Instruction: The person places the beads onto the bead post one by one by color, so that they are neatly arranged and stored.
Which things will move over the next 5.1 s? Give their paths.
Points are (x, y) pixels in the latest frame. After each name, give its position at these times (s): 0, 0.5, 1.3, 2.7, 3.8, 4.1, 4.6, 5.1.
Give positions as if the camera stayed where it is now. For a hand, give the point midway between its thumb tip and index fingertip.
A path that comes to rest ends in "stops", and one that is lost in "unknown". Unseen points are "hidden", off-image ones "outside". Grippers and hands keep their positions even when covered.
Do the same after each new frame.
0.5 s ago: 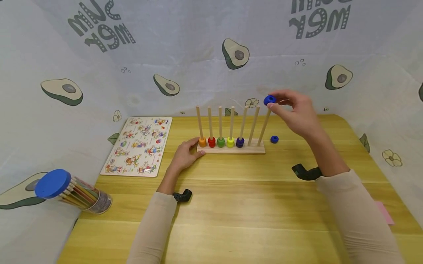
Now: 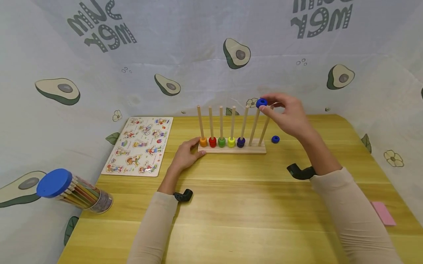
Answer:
blue wooden bead: (262, 103) (259, 107) (258, 107) (250, 142) stops
blue wooden bead: (276, 139) (276, 139) (276, 139) (276, 139) (276, 136) (278, 130) (286, 107) (275, 99)
right hand: (269, 104) (267, 107) (268, 105) (286, 130) (284, 135) (286, 129) (294, 109) (284, 99)

